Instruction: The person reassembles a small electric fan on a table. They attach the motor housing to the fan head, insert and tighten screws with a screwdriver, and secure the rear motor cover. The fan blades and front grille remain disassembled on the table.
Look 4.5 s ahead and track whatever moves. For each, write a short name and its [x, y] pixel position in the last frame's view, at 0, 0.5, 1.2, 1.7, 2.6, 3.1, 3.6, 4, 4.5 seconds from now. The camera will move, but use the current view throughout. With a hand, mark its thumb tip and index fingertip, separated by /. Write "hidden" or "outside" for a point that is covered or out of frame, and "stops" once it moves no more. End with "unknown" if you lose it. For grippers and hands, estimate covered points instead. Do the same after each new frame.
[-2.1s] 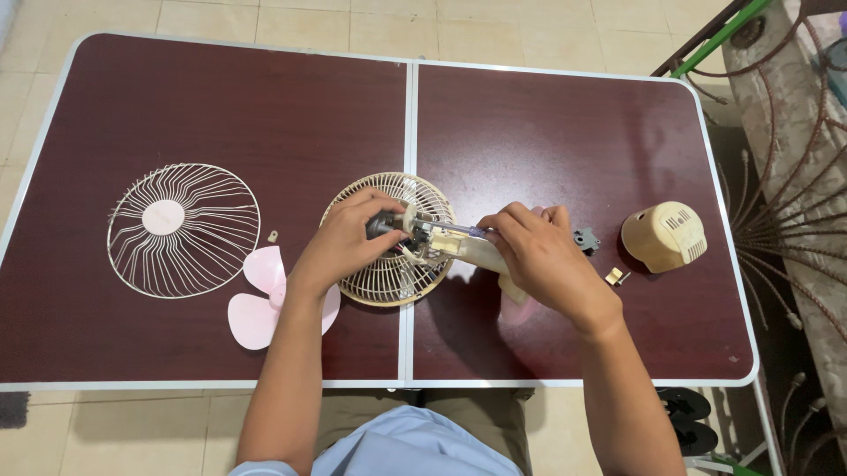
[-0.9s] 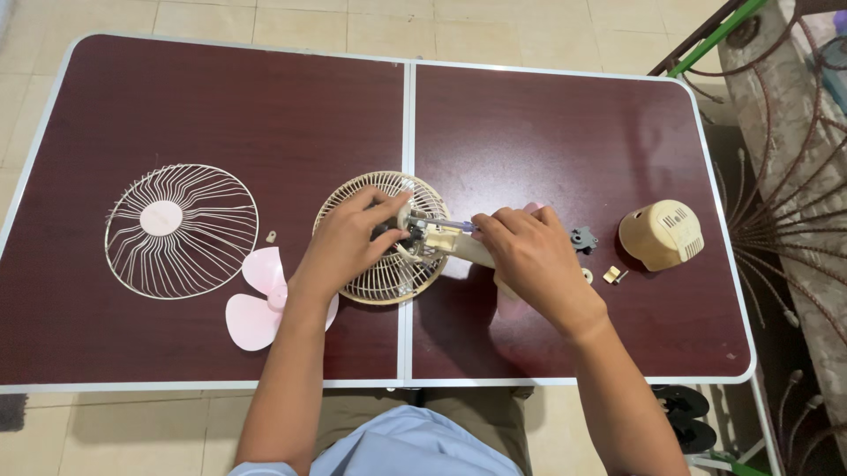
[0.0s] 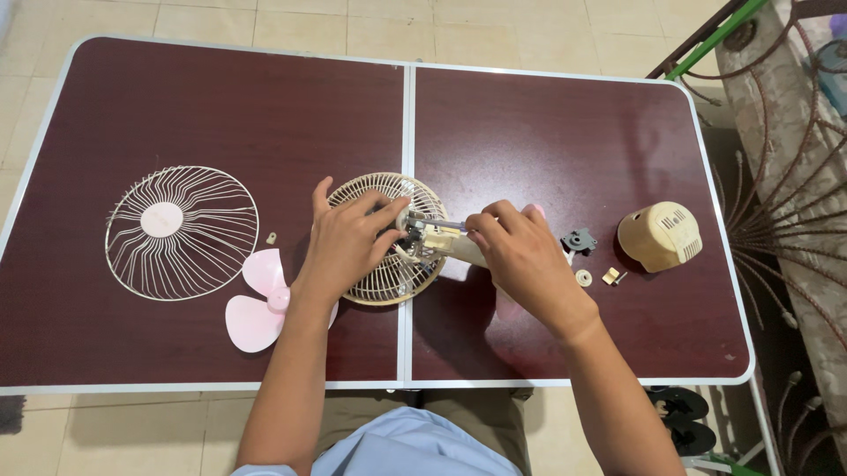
blue-handled screwdriver: [457, 226] [455, 225] [455, 227] [454, 228] [500, 210] [558, 201] [525, 202] [528, 205] [537, 212]
left hand: [402, 232]/[409, 206] [404, 233]/[408, 204] [402, 232]/[406, 203] [402, 233]/[406, 203] [402, 231]/[406, 201] [404, 232]/[406, 199] [406, 236]/[403, 193] [393, 258]/[372, 196] [373, 259]/[356, 204]
right hand: [472, 237]/[469, 226] [470, 233]/[468, 223] [468, 237]/[469, 225] [467, 238]/[471, 229] [499, 218]/[507, 207] [552, 207]/[562, 199] [537, 231]/[539, 216] [540, 230]/[540, 218] [554, 188]/[557, 178]

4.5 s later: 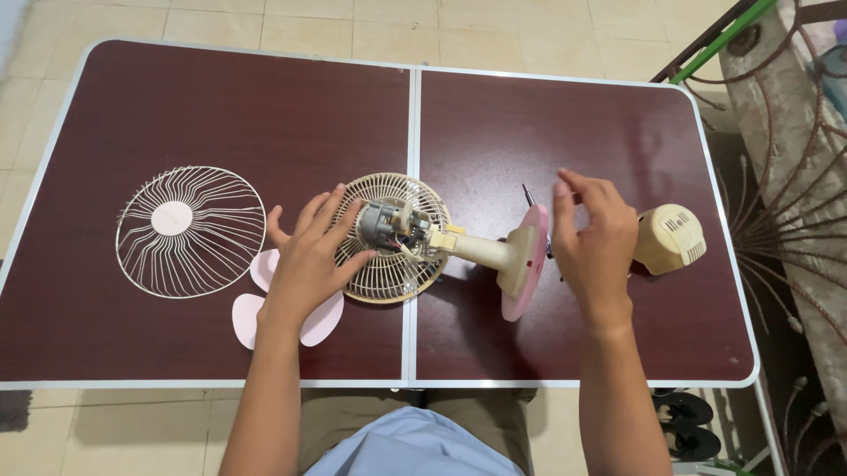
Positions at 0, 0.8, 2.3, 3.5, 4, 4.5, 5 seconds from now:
cream desk fan body with pink base: [421, 241] [415, 237] [392, 171] [416, 182] stops
left hand: [376, 256]/[360, 202] [371, 242]/[378, 193] [435, 186]/[471, 148] [468, 238]/[501, 187] [505, 287]/[533, 254] [528, 313]/[542, 278] [529, 329]/[539, 295]
right hand: [557, 186]/[560, 176] [470, 256]/[474, 228] [442, 240]/[461, 206] [443, 257]/[455, 227] [482, 266]/[496, 229] [574, 270]/[586, 251] [580, 269]/[585, 262]

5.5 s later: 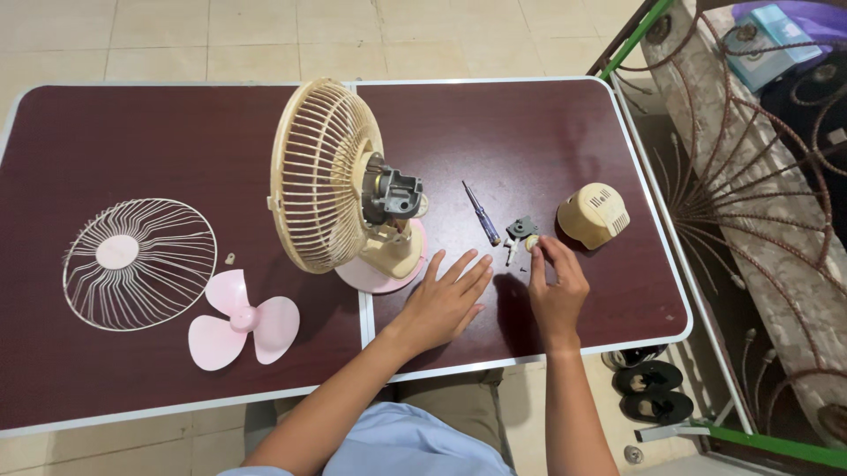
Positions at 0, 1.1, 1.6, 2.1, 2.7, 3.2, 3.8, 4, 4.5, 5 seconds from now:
small round cream gear: [532, 242] [401, 214] stops
left hand: [480, 309]/[489, 271] [384, 261]/[374, 211] [384, 259]/[384, 221] [379, 249]/[395, 221] [391, 255]/[398, 228] [425, 251]/[425, 214] [492, 261]/[506, 217] [493, 259]/[506, 215] [484, 281]/[491, 222] [489, 288]/[497, 233]
right hand: [536, 249]/[542, 238] [412, 217]/[411, 202] [408, 214]/[403, 205] [402, 237]/[405, 200] [408, 240]/[417, 209] [434, 233]/[434, 200] [506, 243]/[517, 217] [518, 249]/[533, 227] [516, 264]/[531, 255] [513, 261]/[520, 261]

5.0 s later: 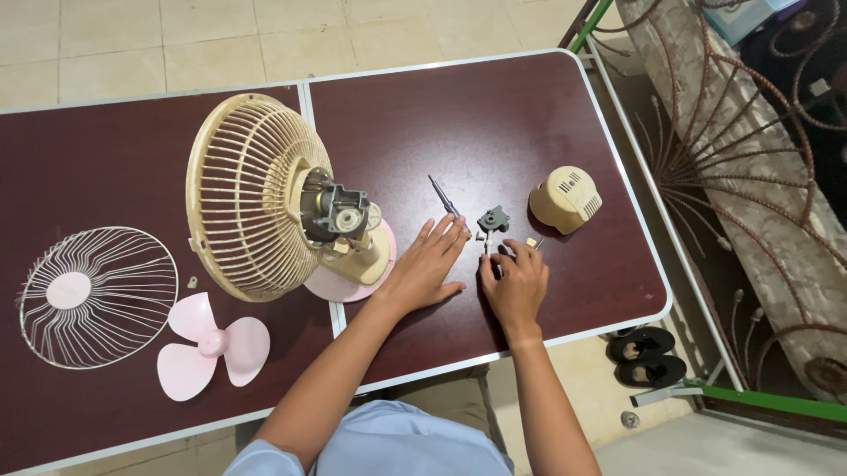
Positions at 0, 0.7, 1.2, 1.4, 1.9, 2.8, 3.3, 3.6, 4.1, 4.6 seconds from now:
white plastic gear shaft: [487, 243] [511, 230] [476, 206] [452, 201] [373, 208] [335, 216] [330, 222] [334, 225] [345, 229] [345, 229]
left hand: [462, 288]/[466, 230] [467, 292]/[473, 232] [413, 285]/[405, 212] [371, 283]/[346, 205] [319, 280]/[282, 211] [305, 282]/[262, 214] [306, 282]/[265, 214] [309, 283]/[269, 215] [312, 281]/[280, 216] [313, 279]/[284, 216]
right hand: [486, 258]/[492, 257] [522, 239]/[528, 235] [496, 200]/[500, 183] [478, 193]/[481, 169] [391, 199]/[391, 182] [332, 209]/[322, 194] [324, 233]/[312, 214] [336, 227]/[313, 217] [343, 249]/[329, 210] [355, 261]/[353, 222]

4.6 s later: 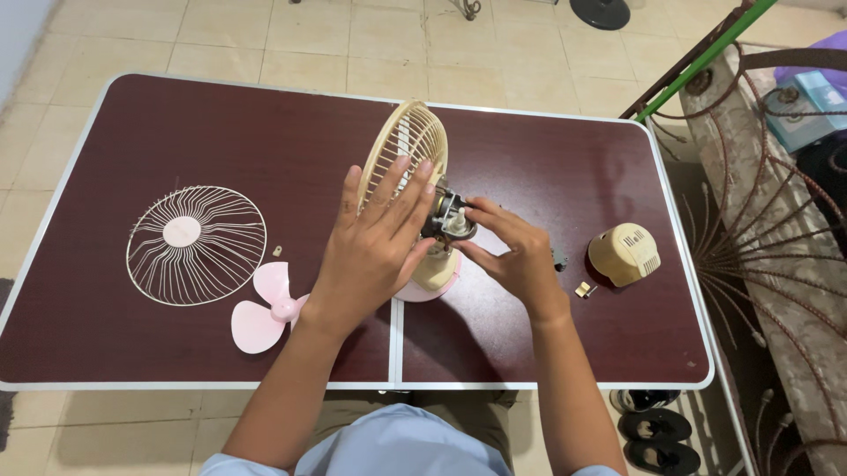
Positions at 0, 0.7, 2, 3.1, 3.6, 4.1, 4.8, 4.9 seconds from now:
gray gearbox cover: [559, 259] [559, 259] [559, 259] [552, 251] [554, 249] [573, 228] [561, 213] [547, 212]
left hand: [431, 246]/[431, 188] [442, 250]/[441, 196] [510, 291]/[531, 249] [526, 275]/[542, 242] [527, 277]/[541, 244] [549, 249]/[559, 213] [531, 258]/[542, 207] [516, 255]/[523, 202]
right hand: [457, 243]/[468, 209] [455, 250]/[474, 216] [510, 265]/[522, 233] [554, 265]/[565, 247] [558, 266]/[565, 253] [568, 247]/[584, 236] [566, 236]/[579, 224] [555, 234]/[568, 223]

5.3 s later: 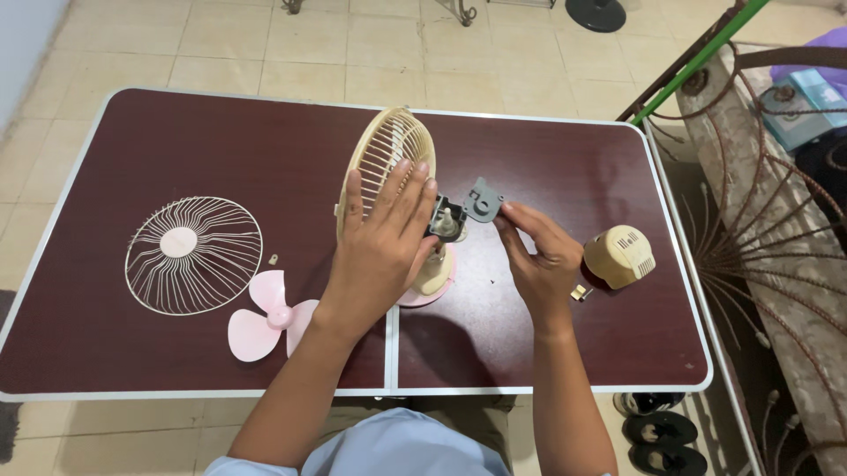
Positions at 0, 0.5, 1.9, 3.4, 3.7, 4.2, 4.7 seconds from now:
cream desk fan body with pink base: [402, 205] [402, 205] [402, 205] [398, 204] [399, 198] [400, 176] [399, 171]
gray gearbox cover: [482, 201] [446, 202] [440, 211] [469, 189] stops
left hand: [438, 247]/[434, 183] [437, 248]/[442, 207] [436, 243]/[436, 219] [462, 303]/[485, 272] [455, 293]/[469, 257] [458, 267]/[467, 230] [476, 264]/[488, 232]
right hand: [497, 220]/[505, 205] [469, 215]/[470, 199] [469, 220]/[468, 206] [440, 257]/[434, 242] [441, 263]/[443, 232] [443, 244]/[445, 237] [462, 250]/[461, 220]

